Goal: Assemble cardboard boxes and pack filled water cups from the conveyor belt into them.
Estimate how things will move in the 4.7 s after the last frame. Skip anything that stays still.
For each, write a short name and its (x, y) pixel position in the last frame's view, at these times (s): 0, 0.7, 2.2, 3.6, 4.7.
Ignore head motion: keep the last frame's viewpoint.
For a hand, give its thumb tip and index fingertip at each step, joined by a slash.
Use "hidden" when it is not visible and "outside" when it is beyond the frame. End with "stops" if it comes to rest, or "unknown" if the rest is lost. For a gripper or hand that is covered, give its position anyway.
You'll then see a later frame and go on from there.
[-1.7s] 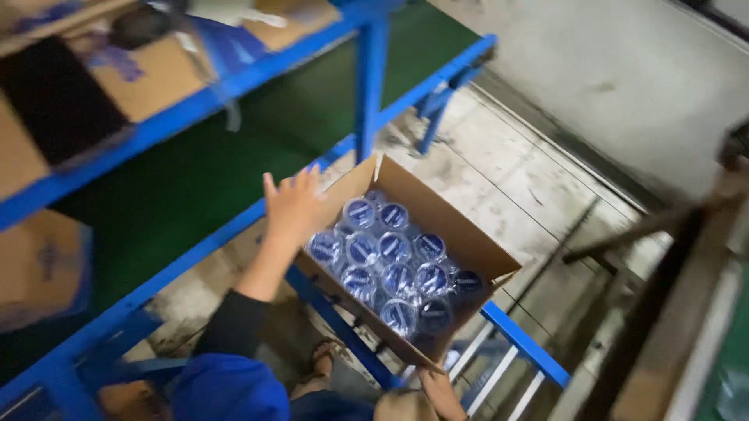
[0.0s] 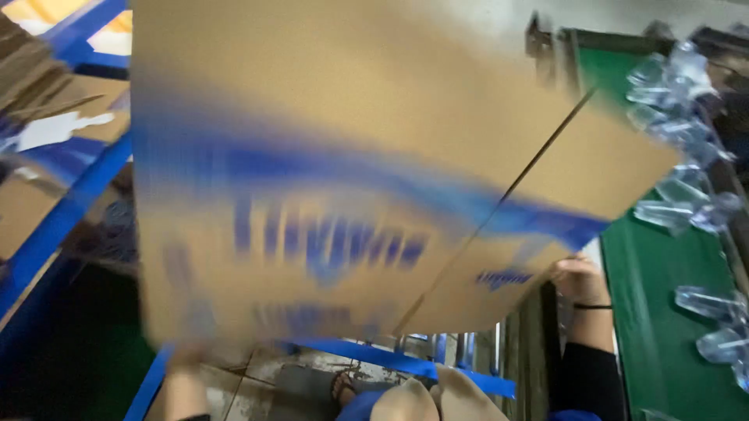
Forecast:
Summit cardboard box: (374, 187) (471, 297) (421, 204) (490, 280) (459, 306)
left hand: (229, 281)/(256, 284) (389, 284)/(394, 269) (327, 293)/(313, 272) (382, 247)/(373, 230) (422, 366)/(410, 346)
right hand: (561, 262)/(562, 259) (584, 277)/(575, 268) (491, 265)/(522, 246) (495, 345)/(506, 317) (538, 340)/(556, 332)

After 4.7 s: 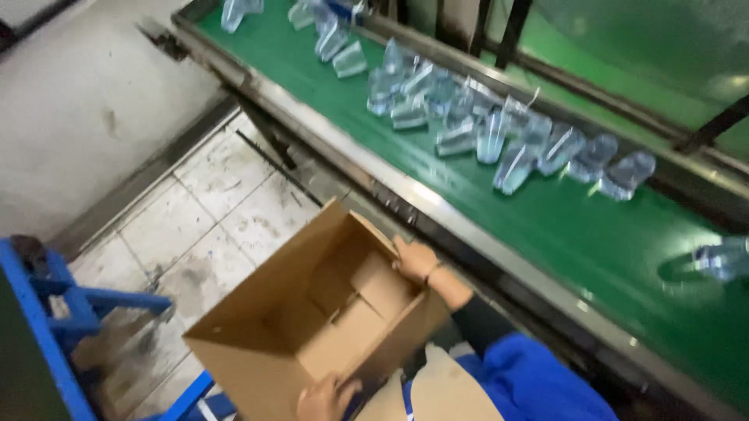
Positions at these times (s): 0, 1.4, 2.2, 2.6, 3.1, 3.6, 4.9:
Summit cardboard box: (322, 322) (332, 286) stops
bunch of clear water cups: hidden (369, 284) (400, 277) (394, 261) (394, 261) (394, 261) hidden
bunch of clear water cups: hidden (407, 223) (349, 233) (374, 209) stops
bunch of clear water cups: hidden hidden (528, 162) (586, 170) (589, 152) (434, 222) hidden
bunch of clear water cups: hidden hidden (387, 105) (387, 105) (473, 126) (345, 276) hidden
left hand: (358, 379)/(338, 378) (358, 272)/(372, 272) (395, 269)/(394, 272) (395, 165)/(402, 163) (473, 92)/(477, 114) (321, 258)/(345, 254) (369, 118)/(381, 141)
right hand: (393, 263)/(395, 243) (427, 235)/(404, 217) (363, 266)/(353, 250) (558, 186)/(591, 173) (594, 148)/(602, 118) (440, 217)/(424, 205) (693, 259)/(731, 256)

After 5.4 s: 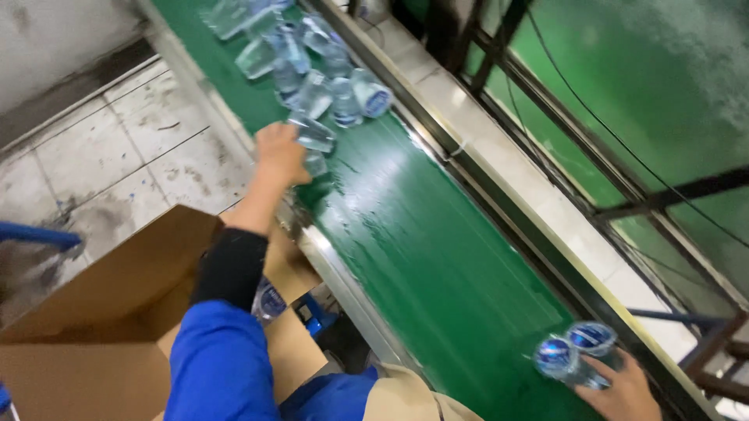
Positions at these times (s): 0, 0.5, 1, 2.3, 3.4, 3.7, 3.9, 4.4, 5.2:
bunch of clear water cups: (576, 354) (264, 264) (190, 304) hidden hidden hidden hidden hidden hidden
bunch of clear water cups: (310, 150) (249, 342) (152, 357) hidden hidden hidden hidden hidden hidden
bunch of clear water cups: hidden hidden hidden (417, 225) (172, 346) hidden hidden hidden hidden
bunch of clear water cups: hidden hidden hidden (461, 233) (162, 307) (157, 304) (157, 304) (157, 304) hidden
bunch of clear water cups: hidden hidden hidden hidden (304, 182) (304, 182) (304, 182) (399, 237) outside
bunch of clear water cups: hidden hidden hidden hidden hidden hidden hidden (427, 185) (129, 347)
left hand: (311, 168)/(313, 144) (242, 343)/(269, 319) (140, 356)/(165, 351) (427, 240)/(418, 215) (95, 346)/(144, 336) (174, 325)/(129, 326) (239, 244)/(231, 232) (407, 239)/(393, 206) outside
right hand: (575, 387)/(583, 357) (286, 288)/(273, 267) (153, 342)/(148, 324) (442, 228)/(449, 192) (142, 321)/(153, 303) (239, 255)/(247, 247) (375, 201)/(411, 193) (435, 212)/(430, 175) (129, 351)/(128, 328)

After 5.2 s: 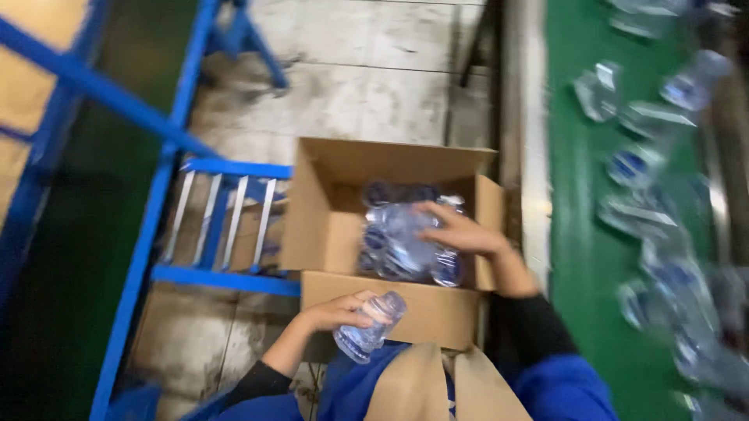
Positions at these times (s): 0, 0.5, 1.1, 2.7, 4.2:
bunch of clear water cups: (369, 325) (333, 232) (352, 254) hidden hidden
bunch of clear water cups: (407, 234) (357, 223) (361, 216) hidden hidden
bunch of clear water cups: hidden hidden hidden (443, 319) (333, 246)
left hand: (374, 329)/(383, 323) (342, 239)/(338, 239) (358, 212)/(347, 217) (438, 305)/(456, 314) (354, 252)/(342, 231)
right hand: (414, 240)/(410, 217) (360, 213)/(352, 205) (366, 239)/(365, 210) (518, 286)/(535, 272) outside

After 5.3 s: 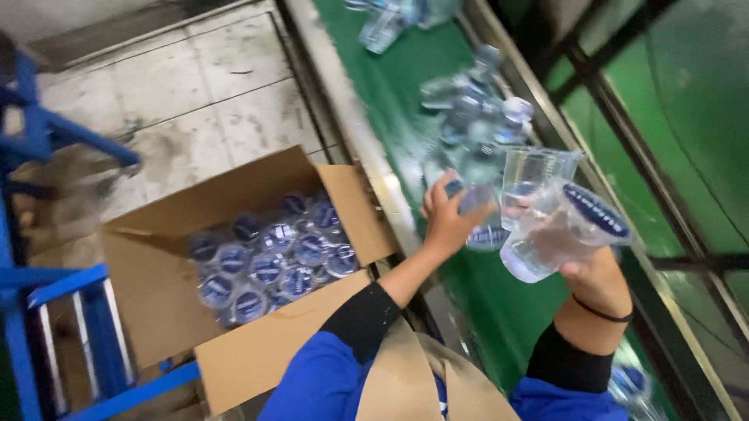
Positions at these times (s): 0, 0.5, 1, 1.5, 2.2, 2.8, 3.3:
bunch of clear water cups: (556, 216) (295, 201) (307, 183) stops
bunch of clear water cups: (477, 213) (353, 302) (309, 248) hidden hidden hidden hidden
bunch of clear water cups: hidden hidden hidden (486, 210) (317, 226) (275, 231) hidden
bunch of clear water cups: hidden hidden hidden (451, 149) (311, 304) (272, 275) (308, 230)
left hand: (491, 203)/(478, 188) (338, 270)/(366, 275) (266, 208)/(286, 215) (455, 176)/(426, 147) (289, 310)/(310, 285) (281, 261)/(274, 253) (323, 228)/(294, 203)
right hand: (561, 264)/(539, 196) (296, 227)/(298, 207) (286, 194)/(298, 168) (484, 217)/(501, 206) (324, 218)/(325, 205) (269, 239)/(270, 219) (407, 186)/(406, 185)

